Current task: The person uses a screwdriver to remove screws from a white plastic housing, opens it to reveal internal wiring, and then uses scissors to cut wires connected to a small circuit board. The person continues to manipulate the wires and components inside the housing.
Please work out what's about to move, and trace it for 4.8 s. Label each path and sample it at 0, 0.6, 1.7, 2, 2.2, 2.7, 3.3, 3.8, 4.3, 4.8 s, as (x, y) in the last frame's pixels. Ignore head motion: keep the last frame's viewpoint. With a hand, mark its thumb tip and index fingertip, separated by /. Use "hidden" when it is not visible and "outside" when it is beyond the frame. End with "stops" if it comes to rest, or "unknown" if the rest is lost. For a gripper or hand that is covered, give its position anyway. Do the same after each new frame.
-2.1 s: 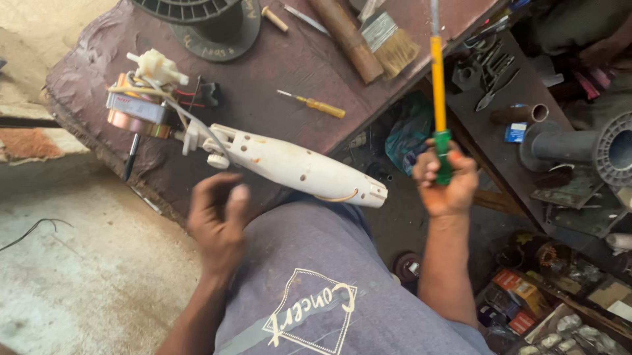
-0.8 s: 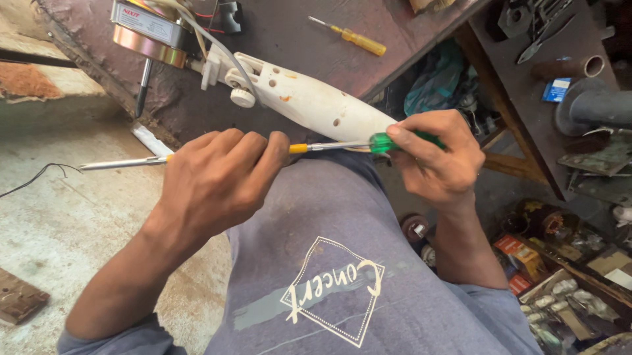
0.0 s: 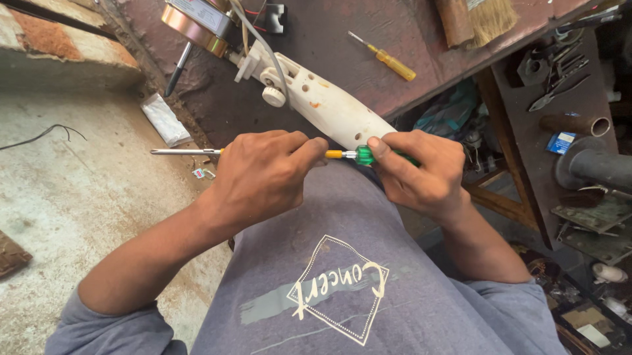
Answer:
screwdriver with green handle and yellow shaft: (335, 154) (334, 157) (518, 102) (518, 96) (498, 93) (443, 69) (358, 81) (315, 72) (364, 81) (416, 21)
white plastic fan housing with motor: (328, 106) (328, 106) (328, 106) (325, 105) (322, 99) (312, 81) (305, 85) (315, 112) (287, 96) (403, 116)
left hand: (303, 160)/(319, 150) (318, 161)/(319, 149) (277, 132)/(260, 117) (302, 91)/(292, 85) (300, 99)/(293, 77) (295, 103)/(296, 74) (295, 99)/(294, 66) (295, 104)/(295, 76) (295, 109)/(295, 86) (288, 104)/(287, 79)
right hand: (371, 150)/(367, 137) (362, 154)/(364, 139) outside/(605, 62) outside/(588, 85) (629, 106)/(571, 84) (493, 96)/(556, 31) (313, 86)/(414, 59) (399, 91)/(366, 77) (369, 113)/(285, 60) (382, 32)/outside

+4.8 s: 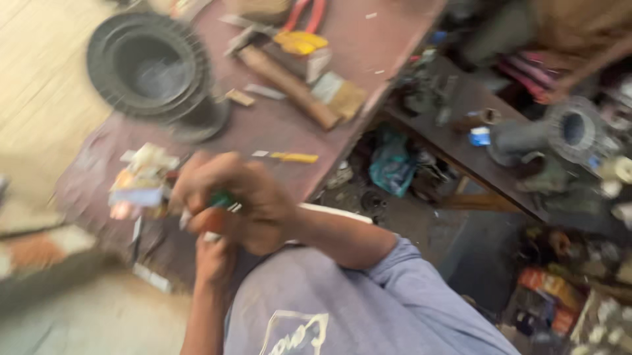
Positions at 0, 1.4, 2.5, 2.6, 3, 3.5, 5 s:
screwdriver with green handle and yellow shaft: (221, 200) (226, 193) (223, 196) (233, 196) (234, 192) (255, 215) (187, 263)
white plastic fan housing with motor: (301, 210) (256, 221) (254, 223) (255, 222) (258, 222) (260, 226) (259, 228)
right hand: (199, 220)/(193, 195) (222, 213)/(209, 179) (212, 223)/(204, 201) (214, 207)/(209, 195) (223, 207)/(217, 195) (238, 236)/(228, 211) (238, 246)/(216, 240)

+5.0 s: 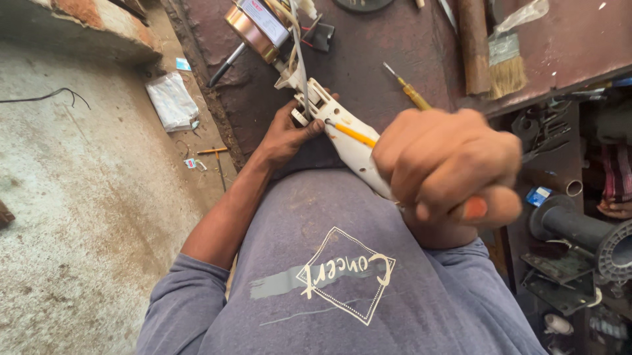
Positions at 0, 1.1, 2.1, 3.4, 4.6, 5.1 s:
screwdriver with green handle and yellow shaft: (373, 145) (372, 128) (406, 127) (462, 101) (521, 144) (519, 172)
white plastic fan housing with motor: (348, 141) (355, 138) (354, 138) (346, 130) (310, 102) (269, 92)
left hand: (324, 125)/(326, 94) (328, 122)/(327, 103) (330, 118)/(326, 101) (319, 109)/(322, 94) (268, 74)/(274, 66) (221, 61)/(234, 58)
right hand: (475, 176)/(441, 147) (548, 130)/(443, 121) (362, 127)/(373, 111) (407, 106)/(423, 87) (482, 136)/(557, 131) (480, 163)/(553, 161)

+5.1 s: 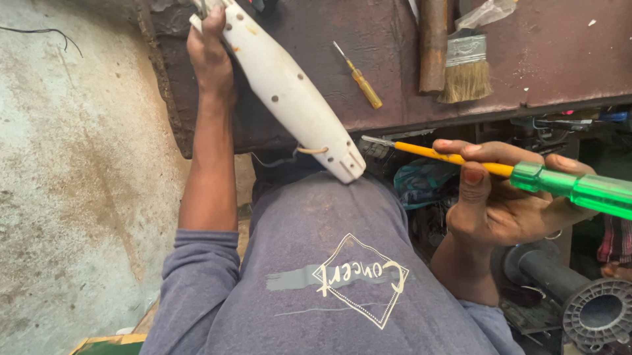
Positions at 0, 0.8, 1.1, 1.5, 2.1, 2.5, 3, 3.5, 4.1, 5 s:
screwdriver with green handle and yellow shaft: (515, 174) (480, 169) (452, 158) (447, 144) (479, 134) (466, 134) (496, 117) (490, 113) (449, 112) (471, 109)
white plastic fan housing with motor: (262, 61) (275, 50) (279, 47) (275, 47) (283, 47) (283, 46) (279, 48) (274, 45) (277, 45) (284, 40)
left hand: (212, 15)/(228, 17) (211, 14)/outside (217, 13)/outside (225, 0)/outside (339, 157)/(363, 100) (348, 118)/(359, 102) (345, 120)/(357, 103) (341, 125)/(355, 104) (339, 120)/(355, 103) (352, 110)/(360, 95)
right hand: (476, 160)/(553, 165) (445, 160)/(508, 148) (419, 148)/(474, 134) (425, 145)/(474, 119) (535, 185)/(589, 131) (573, 179)/(524, 175) (618, 151)/(579, 135) outside/(576, 98) (418, 127)/(430, 107) (430, 117)/(444, 100)

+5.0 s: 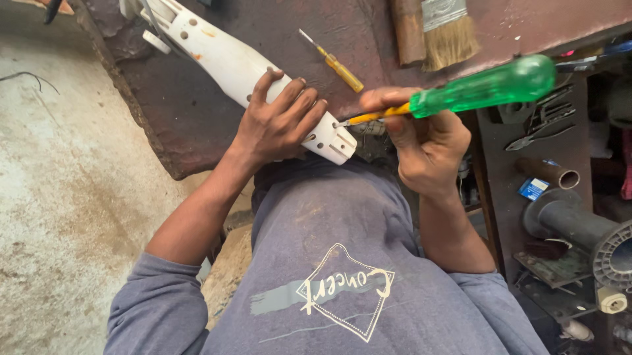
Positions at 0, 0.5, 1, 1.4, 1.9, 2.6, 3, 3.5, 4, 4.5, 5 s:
screwdriver with green handle and yellow shaft: (419, 106) (471, 113) (404, 159) (398, 151) (392, 147) (354, 166) (385, 155) (414, 133) (416, 137) (497, 139) (524, 127)
left hand: (316, 118)/(320, 101) (313, 121)/(320, 101) (321, 120)/(317, 102) (317, 122)/(319, 99) (314, 122)/(319, 99) (314, 128)/(318, 101) (307, 129)/(317, 102) (304, 138)/(319, 104) (302, 136)/(313, 105) (307, 143)/(306, 112) (315, 138)/(314, 115)
right hand: (379, 121)/(389, 101) (425, 121)/(435, 101) (371, 157)/(376, 142) (358, 152)/(393, 124) (372, 157)/(391, 116) (453, 166)/(431, 144) (487, 110)/(458, 112) (498, 86)/(460, 71) (459, 136)/(409, 117) (494, 82)/(402, 92) (508, 62)/(432, 31)

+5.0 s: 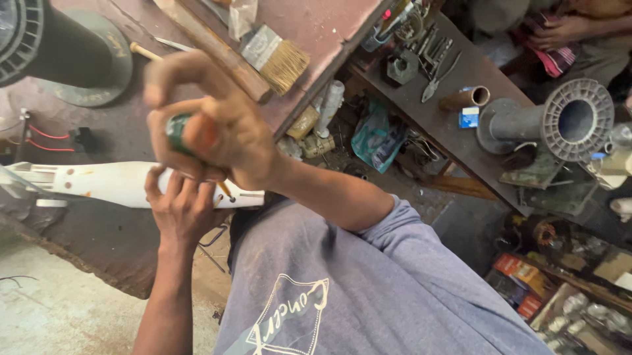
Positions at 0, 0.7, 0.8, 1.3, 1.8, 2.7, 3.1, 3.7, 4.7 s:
screwdriver with green handle and yellow shaft: (193, 146) (159, 168) (161, 162) (218, 165) (227, 141) (251, 152) (261, 61) (177, 72) (177, 72)
white plastic fan housing with motor: (117, 183) (117, 181) (118, 180) (126, 177) (123, 176) (127, 173) (126, 170) (150, 167) (162, 155)
left hand: (234, 189)/(217, 173) (226, 193)/(212, 164) (225, 193)/(211, 163) (227, 193)/(214, 166) (228, 188)/(214, 163) (233, 179)/(216, 159) (226, 177)/(218, 158) (170, 200)/(139, 191) (157, 174)/(151, 175)
right hand: (186, 102)/(135, 110) (204, 117)/(166, 112) (204, 100)/(165, 99) (223, 181)/(214, 165) (230, 167)/(220, 154) (247, 166)/(239, 150) (264, 78)/(261, 53) (198, 169)/(181, 132) (207, 179)/(181, 133)

